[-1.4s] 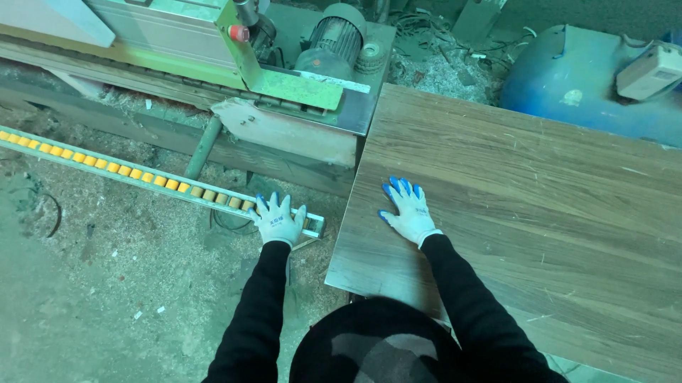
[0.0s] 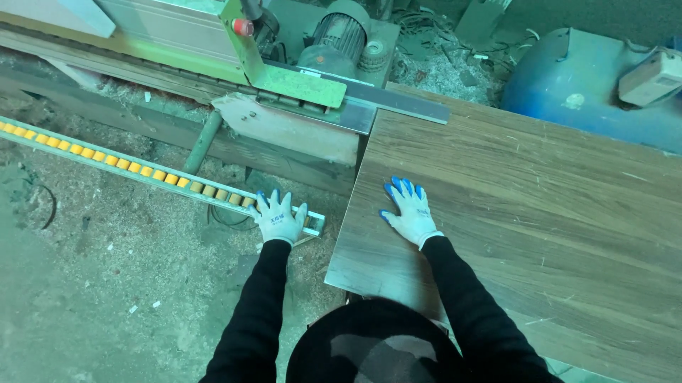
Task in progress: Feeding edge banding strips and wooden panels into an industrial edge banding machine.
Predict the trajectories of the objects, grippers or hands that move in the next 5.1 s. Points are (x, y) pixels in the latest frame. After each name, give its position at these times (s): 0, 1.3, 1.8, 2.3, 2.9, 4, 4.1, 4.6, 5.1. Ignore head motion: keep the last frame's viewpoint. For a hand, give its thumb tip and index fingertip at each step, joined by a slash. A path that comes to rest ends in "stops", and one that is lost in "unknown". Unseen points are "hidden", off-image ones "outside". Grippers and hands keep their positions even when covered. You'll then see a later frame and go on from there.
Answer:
long dark grey panel strip with white label: (384, 99) (384, 99) (492, 121) (494, 123) (495, 120) outside outside outside outside
left hand: (305, 207)/(289, 196) (365, 222)/(345, 210) (389, 254)/(367, 239) (414, 247)/(390, 234) (421, 249)/(400, 236) (282, 357)/(293, 346) outside outside outside
right hand: (382, 214)/(385, 185) (410, 142)/(420, 115) (443, 126)/(454, 92) (470, 129)/(474, 105) (578, 158)/(580, 132) (340, 374)/(317, 350) outside outside outside

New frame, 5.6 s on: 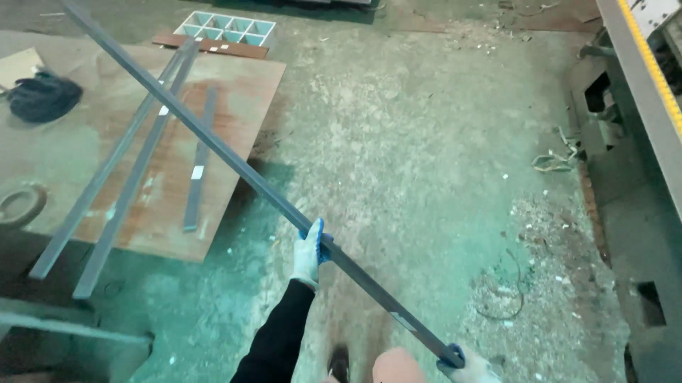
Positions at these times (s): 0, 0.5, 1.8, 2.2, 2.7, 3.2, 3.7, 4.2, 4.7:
long dark grey panel strip with white label: (250, 176) (329, 66) outside outside outside outside outside outside outside
left hand: (321, 219)/(321, 226) (363, 93)/(362, 96) outside outside outside outside outside outside outside
right hand: (436, 359)/(446, 351) (444, 168)/(455, 175) outside outside outside outside outside outside outside

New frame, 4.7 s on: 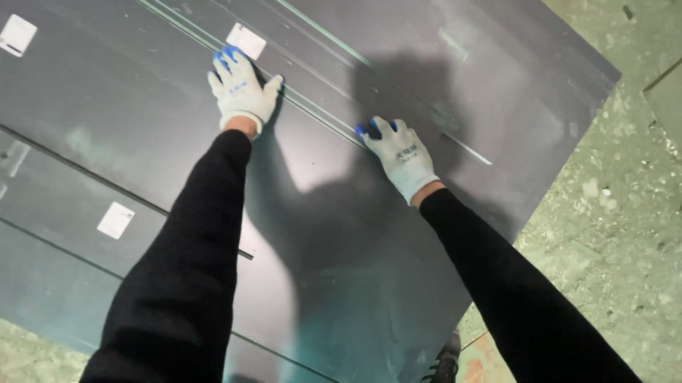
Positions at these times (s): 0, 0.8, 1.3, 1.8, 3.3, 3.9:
long dark grey panel strip with white label: (261, 55) (228, 35) outside outside hidden hidden
left hand: (279, 76)/(230, 48) (240, 246)/(227, 216) outside unknown
right hand: (390, 143)/(362, 132) (358, 181)/(363, 145) outside unknown

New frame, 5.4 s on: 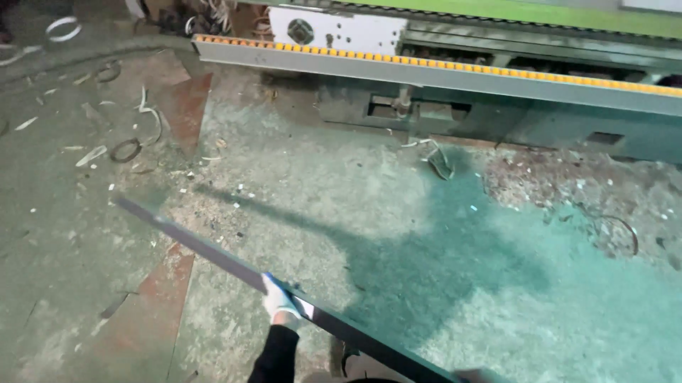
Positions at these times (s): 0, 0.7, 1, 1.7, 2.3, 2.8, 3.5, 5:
long dark grey panel strip with white label: (282, 296) (126, 72) (144, 28) outside outside outside outside outside
left hand: (265, 276)/(279, 290) (30, 87)/(48, 102) (79, 45)/(61, 48) outside/(113, 1) outside/(167, 3) outside/(176, 3) (195, 4)/(190, 11) (230, 8)/(226, 21)

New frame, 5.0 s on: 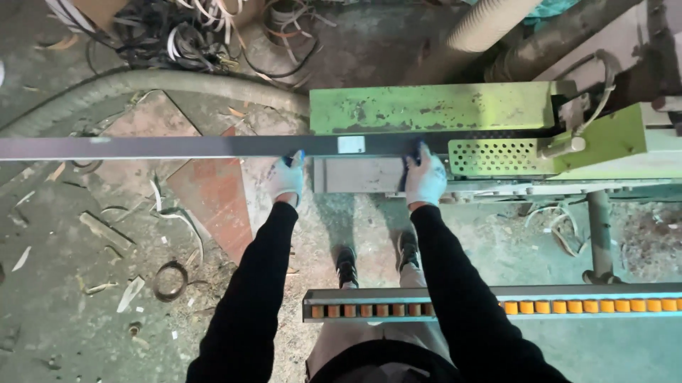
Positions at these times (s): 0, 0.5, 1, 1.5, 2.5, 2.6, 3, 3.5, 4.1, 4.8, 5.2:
long dark grey panel strip with white label: (245, 147) (281, 134) (281, 134) hidden hidden hidden hidden hidden hidden hidden hidden
left hand: (299, 149)/(291, 161) (373, 213)/(360, 209) (493, 299)/(477, 278) (621, 297)/(599, 263) outside outside outside outside outside outside outside
right hand: (407, 157)/(421, 142) (427, 240)/(444, 216) (548, 302)/(571, 280) outside outside outside outside outside outside outside outside

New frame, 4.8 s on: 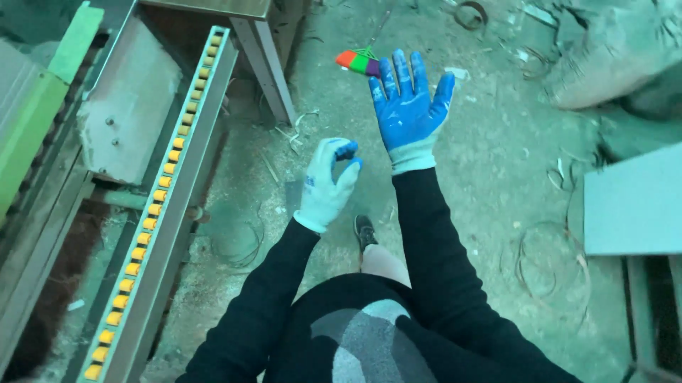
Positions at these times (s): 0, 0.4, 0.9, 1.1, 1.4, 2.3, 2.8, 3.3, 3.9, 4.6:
left hand: (359, 164)/(355, 151) (332, 76)/(324, 72) (227, 73)/(231, 74) (150, 101)/(136, 97) (196, 154)/(174, 163) (206, 105)/(206, 119) (196, 103)/(212, 123) (190, 104)/(202, 121) stops
right hand: (446, 80)/(411, 53) (312, 4)/outside (245, 22)/(244, 17) (220, 11)/(218, 13) (196, 36)/(195, 35) (206, 75)/(215, 79) stops

